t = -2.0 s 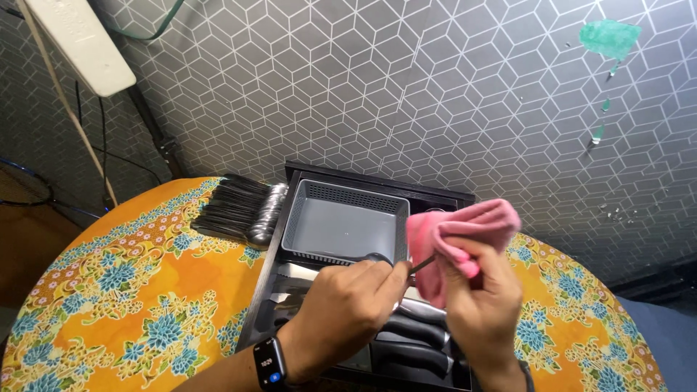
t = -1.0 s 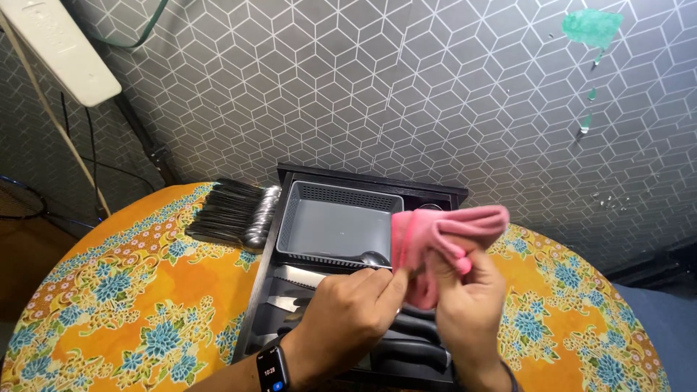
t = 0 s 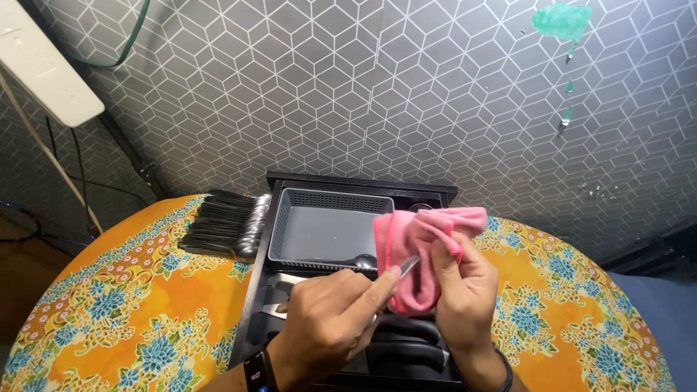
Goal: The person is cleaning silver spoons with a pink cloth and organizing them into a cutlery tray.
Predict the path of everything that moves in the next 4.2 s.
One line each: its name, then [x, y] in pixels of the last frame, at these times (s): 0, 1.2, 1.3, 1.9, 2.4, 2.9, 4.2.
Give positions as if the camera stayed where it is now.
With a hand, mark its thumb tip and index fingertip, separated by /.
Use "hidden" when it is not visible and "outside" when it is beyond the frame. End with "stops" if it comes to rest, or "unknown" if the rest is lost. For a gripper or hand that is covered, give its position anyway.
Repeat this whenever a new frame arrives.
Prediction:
pink cloth: [423, 245] [400, 252] [405, 247] [442, 234] [451, 233] [379, 258] [368, 306]
bunch of silver spoons: hidden [373, 317] [372, 316] [357, 296] [370, 306] [320, 261] [290, 228]
silver spoon: [407, 267] [419, 243] [422, 240] [409, 271] [422, 273] [359, 233] [325, 232]
left hand: [380, 302]/[399, 269] [382, 302]/[387, 279] [389, 298]/[390, 274] [392, 289]/[395, 272] [402, 302]/[403, 284] [352, 251]/[346, 250] [321, 228]/[329, 207]
right hand: [440, 241]/[423, 223] [403, 271]/[395, 249] [409, 264]/[399, 252] [449, 241]/[442, 223] [467, 230]/[462, 208] [384, 294]/[370, 283] [376, 308]/[371, 323]

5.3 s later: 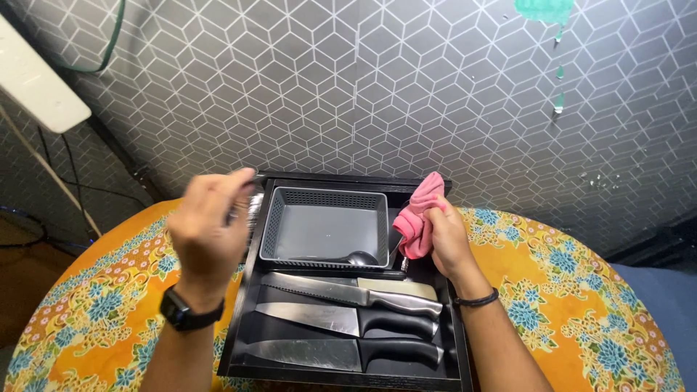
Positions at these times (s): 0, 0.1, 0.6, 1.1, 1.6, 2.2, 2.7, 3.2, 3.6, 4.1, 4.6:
pink cloth: [418, 216] [418, 215] [417, 215] [414, 214] [412, 215] [412, 216] [410, 215] [417, 205] [346, 244] [350, 231] [398, 205]
bunch of silver spoons: [234, 209] [262, 205] [277, 219] hidden hidden [265, 232] [263, 238] hidden hidden hidden [317, 260]
left hand: [247, 183]/[246, 169] [275, 191]/[271, 173] [358, 233]/[355, 230] [369, 250]/[363, 242] [371, 260]/[367, 245] [342, 258]/[343, 248] [344, 264]/[343, 252] [342, 211]/[321, 211] [314, 228]/[321, 249] [324, 238]/[331, 248] [344, 247]/[355, 232]
right hand: [426, 209]/[417, 205] [426, 210]/[416, 206] [423, 210]/[413, 206] [420, 211]/[410, 207] [418, 212]/[410, 212] [418, 213]/[408, 212] [415, 213]/[404, 210] [410, 211]/[405, 204] [323, 282]/[322, 239] [334, 266]/[334, 241] [370, 233]/[374, 220]

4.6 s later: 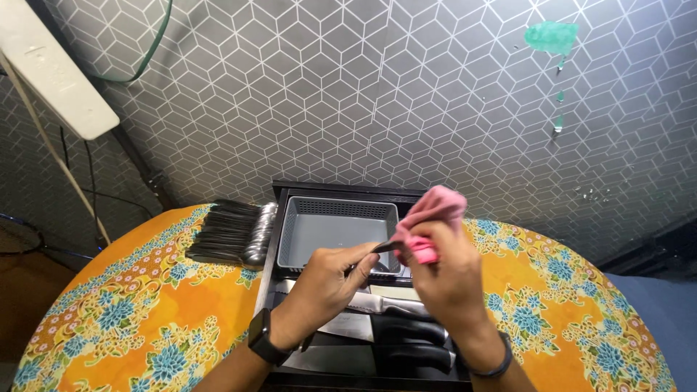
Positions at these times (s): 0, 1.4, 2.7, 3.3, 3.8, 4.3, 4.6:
pink cloth: [431, 220] [388, 250] [389, 250] [395, 246] [406, 242] [418, 238] [396, 243]
bunch of silver spoons: [351, 270] [351, 293] [354, 295] [357, 301] stops
silver spoon: [386, 247] hidden hidden hidden hidden [389, 266] [388, 265]
left hand: [378, 258]/[386, 243] [382, 285]/[386, 300] [375, 292]/[374, 296] [378, 298]/[373, 302] [382, 295]/[383, 294] stops
right hand: [403, 246]/[408, 233] [382, 280]/[378, 268] [391, 271]/[385, 256] [396, 271]/[390, 251] [399, 268]/[394, 246] [398, 266]/[394, 244] [389, 274]/[386, 252]

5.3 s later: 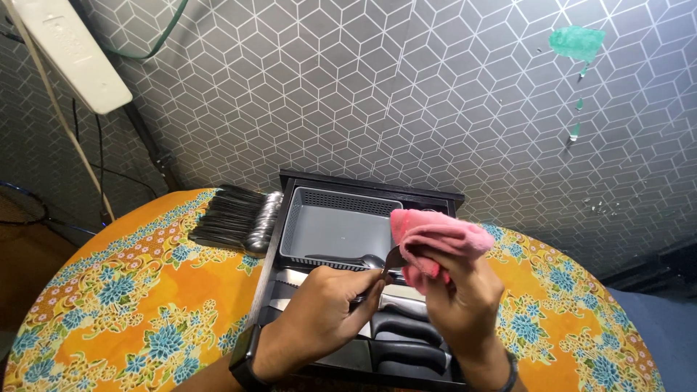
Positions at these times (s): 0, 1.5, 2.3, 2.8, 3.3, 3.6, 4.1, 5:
pink cloth: [436, 240] [422, 250] [420, 249] [374, 325] [428, 240] [430, 249] [424, 251] [422, 277]
bunch of silver spoons: [358, 299] hidden [348, 305] [353, 305] [357, 306] [355, 308] [354, 310] [333, 315]
silver spoon: [392, 260] [398, 248] [385, 272] [390, 274] [395, 275] [406, 268] [403, 269] [388, 302]
left hand: [385, 291]/[384, 289] [375, 279]/[368, 265] [379, 288]/[362, 290] [349, 334]/[337, 325] [385, 295]/[372, 299] [385, 296]/[378, 298] [385, 298]/[379, 298] [364, 318]/[364, 314]
right hand: [419, 257]/[416, 244] [432, 241]/[423, 221] [420, 252]/[419, 232] [385, 357]/[376, 357] [432, 250]/[426, 234] [451, 234]/[434, 215] [430, 246]/[429, 222] [439, 278]/[425, 271]

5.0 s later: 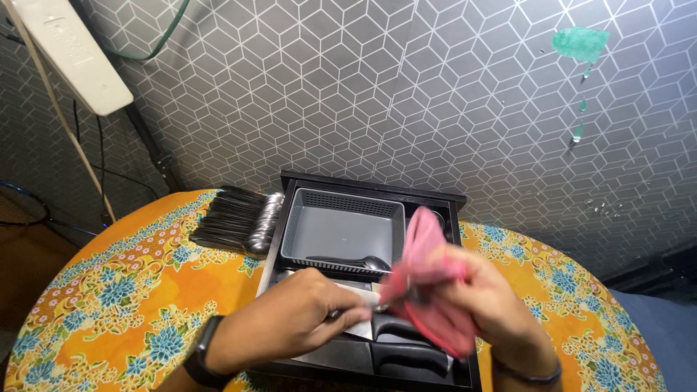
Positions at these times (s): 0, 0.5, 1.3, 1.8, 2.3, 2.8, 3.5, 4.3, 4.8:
pink cloth: [425, 278] [428, 277] [440, 247] [449, 249] [404, 243] [375, 309] [334, 308] [342, 295] [462, 223]
bunch of silver spoons: [335, 315] [336, 316] [366, 320] [372, 324] [358, 306] [316, 264] [326, 247] [335, 246] [291, 226]
silver spoon: [390, 302] [399, 315] [417, 276] [423, 281] [384, 313] [387, 346] hidden hidden [303, 263]
left hand: [367, 318]/[366, 314] [364, 321]/[354, 319] [392, 309]/[396, 299] [397, 316]/[397, 303] [391, 304]/[385, 294] [354, 276]/[369, 259] [346, 241]/[342, 242] [348, 243]/[341, 246] [300, 200]/[290, 198]
right hand: [441, 278]/[428, 271] [449, 317]/[433, 309] [457, 233]/[446, 210] [460, 237]/[446, 214] [405, 251]/[394, 236] [390, 300]/[370, 266] [352, 325]/[335, 320] [353, 321]/[332, 306] [457, 237]/[444, 223]

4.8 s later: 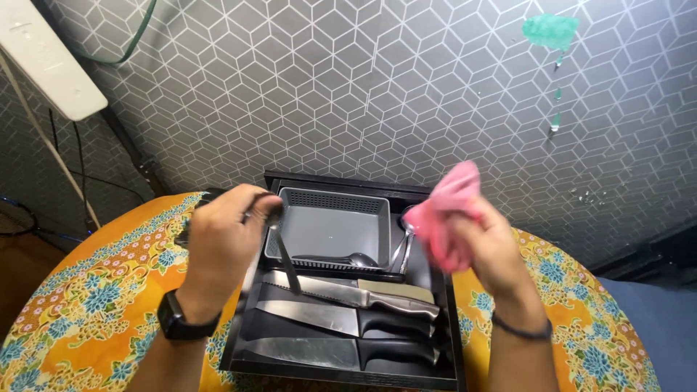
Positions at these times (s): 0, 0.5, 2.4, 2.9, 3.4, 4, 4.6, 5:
pink cloth: [446, 216] [435, 217] [428, 216] [425, 217] [420, 215] [393, 233] [427, 219] [396, 220]
bunch of silver spoons: [272, 223] [301, 196] hidden hidden hidden hidden [359, 265] [343, 269]
silver spoon: [285, 259] hidden [344, 256] [344, 256] [344, 256] [344, 256] hidden hidden
left hand: [280, 197]/[271, 195] [369, 226]/[362, 224] unknown
right hand: [442, 229]/[430, 216] [440, 208]/[435, 200] [425, 212]/[423, 212] [422, 211]/[420, 212] [423, 213]/[418, 204] [360, 280]/[383, 248] [405, 253]/[413, 238] [407, 247]/[410, 214]

